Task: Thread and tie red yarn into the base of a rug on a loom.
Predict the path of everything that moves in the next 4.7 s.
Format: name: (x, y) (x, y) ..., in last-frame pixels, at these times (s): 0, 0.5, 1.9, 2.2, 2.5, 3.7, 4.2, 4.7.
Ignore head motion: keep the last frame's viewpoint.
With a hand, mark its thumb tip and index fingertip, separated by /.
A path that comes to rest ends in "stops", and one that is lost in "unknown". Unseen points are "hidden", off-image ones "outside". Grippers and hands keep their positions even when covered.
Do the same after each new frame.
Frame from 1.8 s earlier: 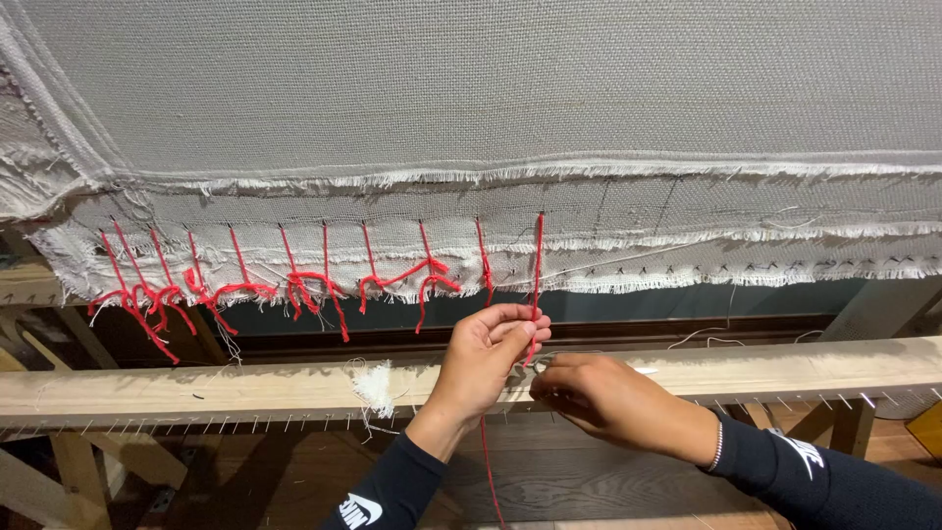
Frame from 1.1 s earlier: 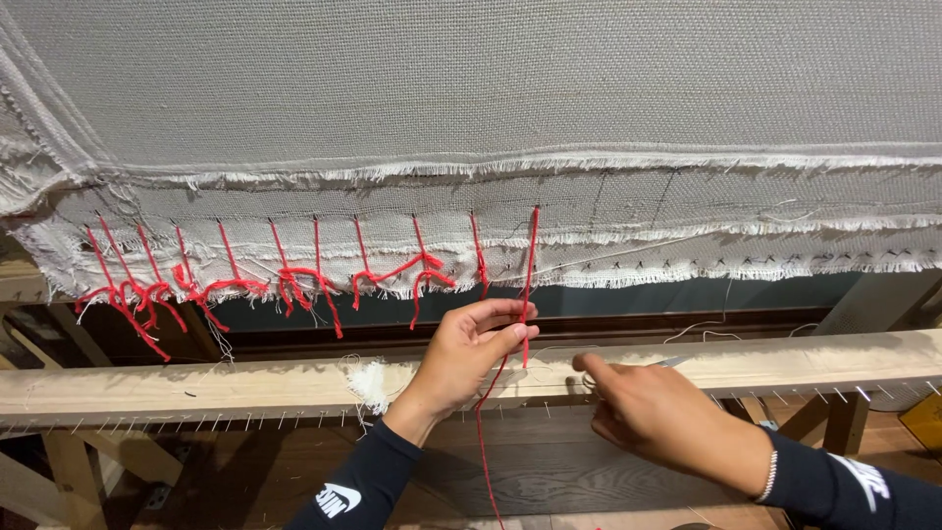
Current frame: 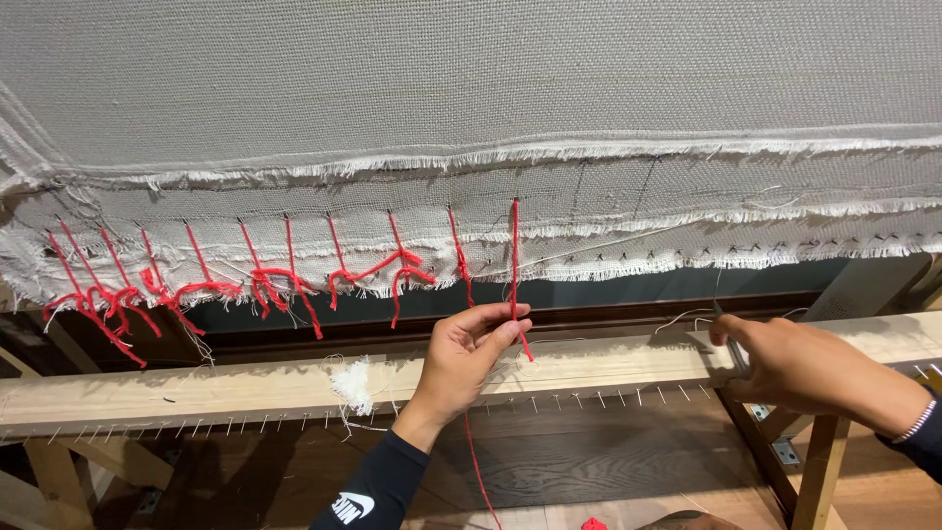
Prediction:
small steel scissors: (730, 339) (741, 340) (605, 330) (661, 346) stops
short piece of red yarn: (515, 274) (515, 273) (522, 270) (523, 267) (519, 266) (530, 264) (538, 265) (522, 265)
long strand of red yarn: (473, 449) (473, 450) (474, 445) (472, 444) (470, 442) (463, 440) (711, 376) (795, 317)
left hand: (512, 329)/(521, 307) (512, 329)/(519, 307) (522, 331)/(527, 302) (517, 328)/(523, 300) (514, 325)/(519, 298) (507, 319)/(514, 298) (492, 311)/(494, 297) (506, 321)/(509, 307)
right hand: (725, 393)/(718, 342) (770, 379)/(764, 360) (648, 358)/(628, 336) (706, 351)/(683, 335) (611, 357)/(606, 324) (487, 391)/(474, 387) (789, 403)/(788, 404) outside/(941, 311)

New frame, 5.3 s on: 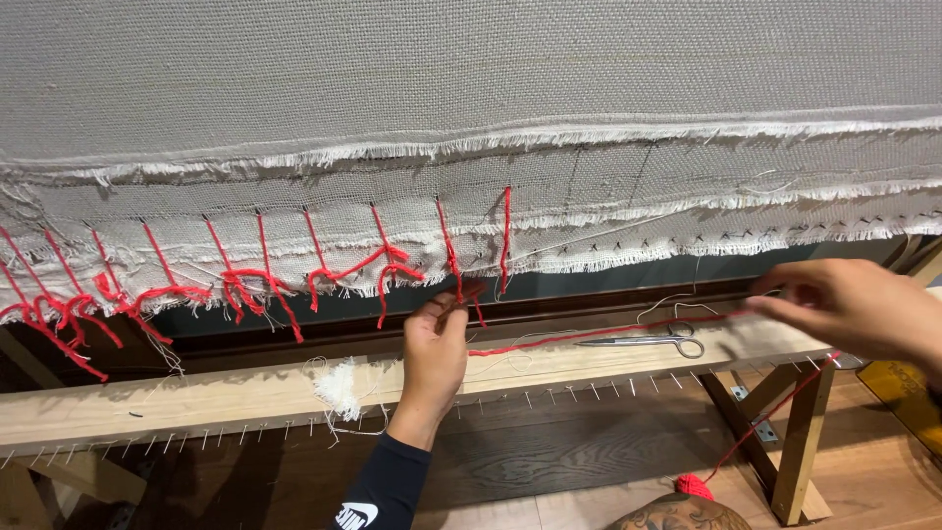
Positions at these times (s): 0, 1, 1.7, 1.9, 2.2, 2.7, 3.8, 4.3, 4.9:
short piece of red yarn: (505, 255) (499, 224) (510, 235) (486, 215) (514, 232) (503, 246) (489, 257) (483, 262) (485, 248)
left hand: (463, 309)/(474, 298) (484, 321)/(482, 307) (491, 292)/(499, 277) (489, 283)/(492, 268) (482, 269)/(491, 259) (487, 311)/(489, 303) (449, 374)/(457, 355) (465, 322)/(472, 309) (487, 272)/(489, 260)
right hand: (758, 310)/(772, 298) (488, 240)/(505, 235) (525, 260)/(522, 239) (518, 274)/(516, 248) (538, 264)/(532, 246) (524, 280)/(515, 265) (499, 292)/(497, 273) (495, 305)/(493, 289) (501, 310)/(501, 294)

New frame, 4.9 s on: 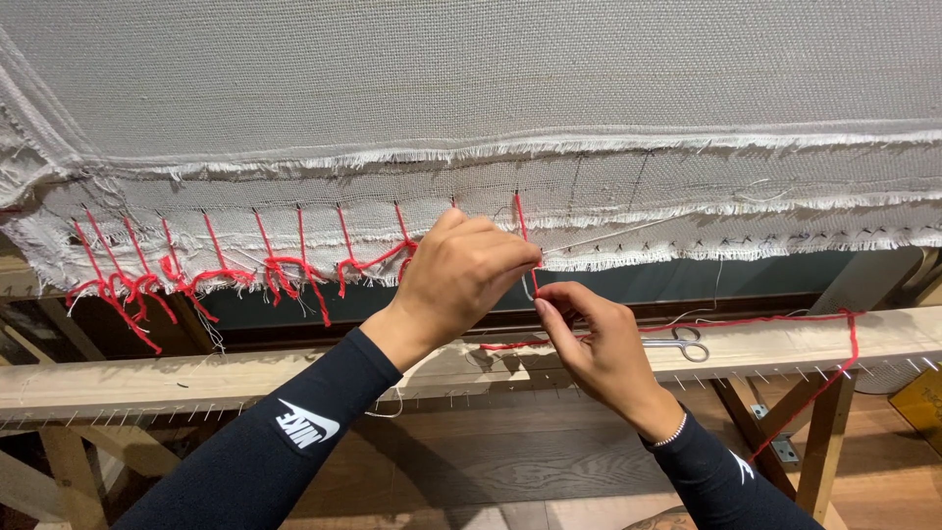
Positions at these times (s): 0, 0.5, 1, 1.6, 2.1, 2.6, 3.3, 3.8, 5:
short piece of red yarn: (527, 247) (530, 254) (525, 249) (527, 243) (522, 249) (520, 249) (506, 250) (509, 250) (520, 253)
left hand: (528, 270)/(530, 259) (530, 250)/(530, 240) (515, 227)/(514, 220) (502, 210)/(500, 206) (506, 221)/(502, 220) (501, 218)/(498, 215) (465, 237)/(460, 236) (467, 236)/(462, 235) (474, 269)/(468, 262)
right hand: (539, 309)/(540, 294) (541, 304)/(538, 284) (537, 303)/(533, 287) (545, 298)/(542, 282) (534, 307)/(531, 292) (535, 309)/(533, 297) (522, 316)/(511, 288) (517, 306)/(509, 262) (540, 318)/(515, 260)

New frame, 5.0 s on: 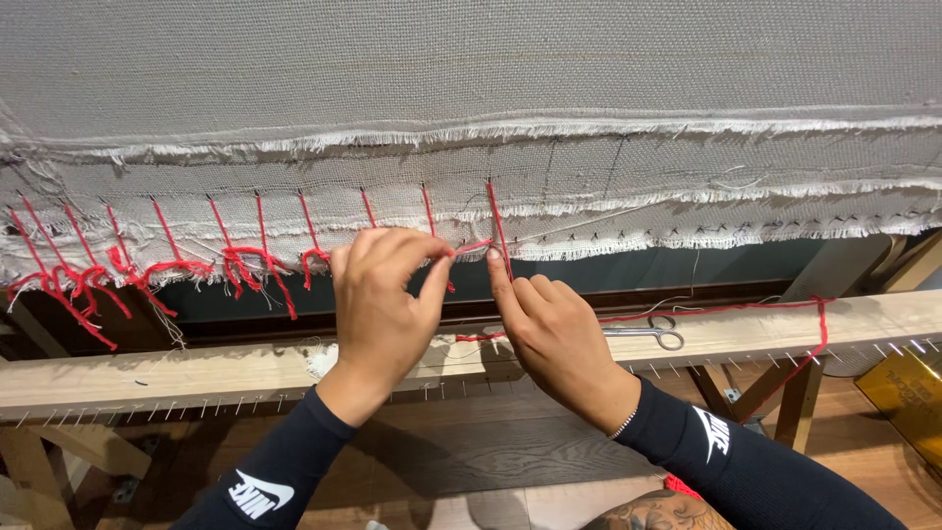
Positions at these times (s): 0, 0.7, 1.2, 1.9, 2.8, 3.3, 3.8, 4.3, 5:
short piece of red yarn: (499, 241) (498, 217) (506, 238) (497, 205) (507, 237) (505, 233) (516, 272) (510, 248) (502, 240)
left hand: (449, 260)/(443, 252) (521, 264)/(510, 263) (499, 227)/(491, 228) (489, 262)/(486, 255) (492, 268)/(481, 267) (492, 272)/(487, 270) (504, 252)/(490, 239) (491, 252)/(480, 246) (475, 246)/(464, 244)
right hand: (521, 309)/(493, 248) (521, 318)/(521, 313) (520, 315)/(498, 255) (523, 318)/(505, 269) (524, 322)/(508, 274) (524, 320)/(521, 303) (524, 320)/(517, 295) (524, 315)/(505, 262) (528, 313)/(497, 261)

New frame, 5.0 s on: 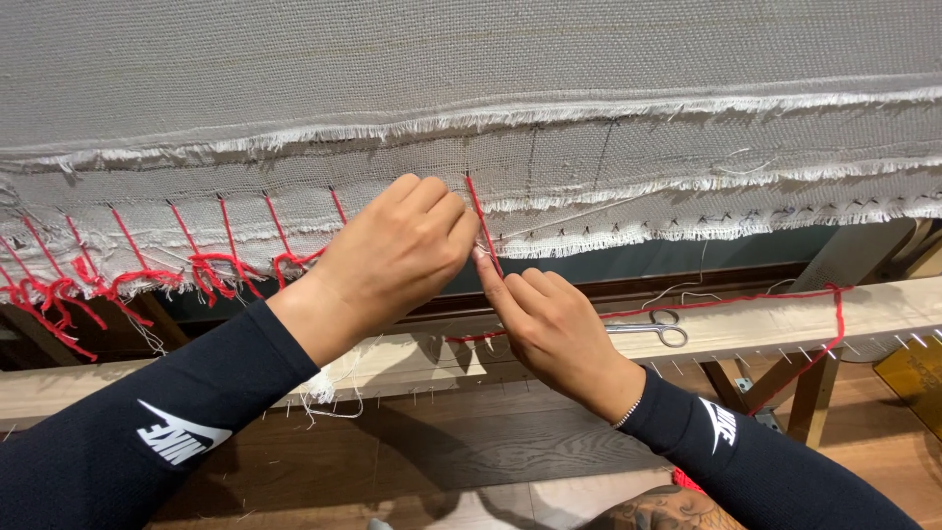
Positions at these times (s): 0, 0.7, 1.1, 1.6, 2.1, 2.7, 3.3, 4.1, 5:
short piece of red yarn: (484, 233) (485, 242) (478, 251) (471, 199) (452, 192) (446, 189) (461, 204) (475, 235) (457, 225)
left hand: (454, 241)/(442, 238) (462, 233)/(450, 231) (455, 241)/(451, 224) (447, 242)/(450, 224) (429, 243)/(425, 233) (433, 224)/(434, 211) (436, 230)/(456, 194) (437, 241)/(421, 237) (425, 247)/(427, 234)
right hand: (516, 309)/(481, 255) (510, 304)/(502, 275) (509, 340)/(487, 295) (487, 340)/(463, 293) (418, 330)/(392, 276) (426, 272)/(409, 262) (474, 210)/(449, 198) (550, 260)/(521, 253) (467, 338)/(440, 281)

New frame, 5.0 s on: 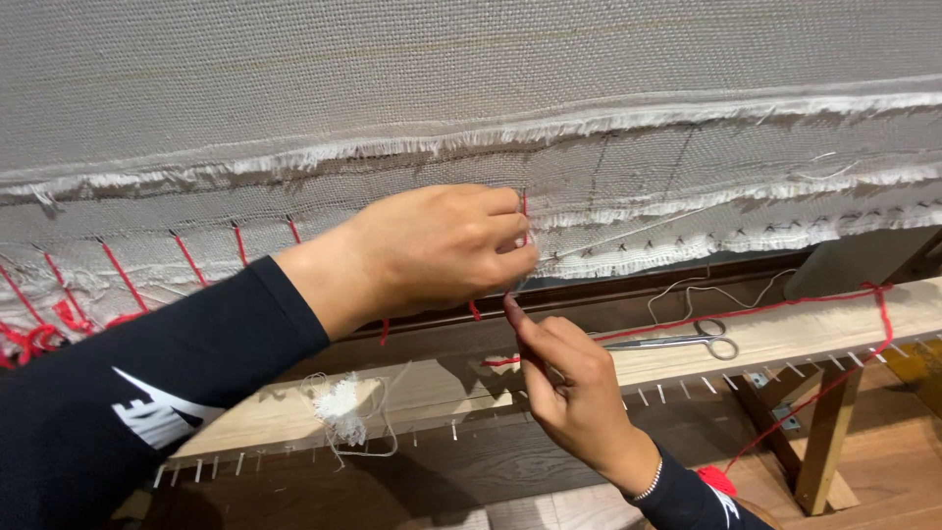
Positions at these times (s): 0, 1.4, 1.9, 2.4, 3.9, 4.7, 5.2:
short piece of red yarn: (525, 238) (518, 258) (512, 255) (515, 253) (512, 249) (519, 265) (530, 231)
left hand: (496, 265)/(500, 251) (482, 249)/(502, 231) (454, 288)/(464, 261) (466, 278)/(478, 261) (458, 279)/(472, 265) (479, 257)/(472, 244) (502, 225)/(489, 233)
right hand: (531, 359)/(505, 301) (495, 321)/(474, 288) (484, 316)/(468, 272) (491, 307)/(464, 284) (501, 310)/(474, 290) (535, 261)/(544, 201) (540, 262)/(558, 218)

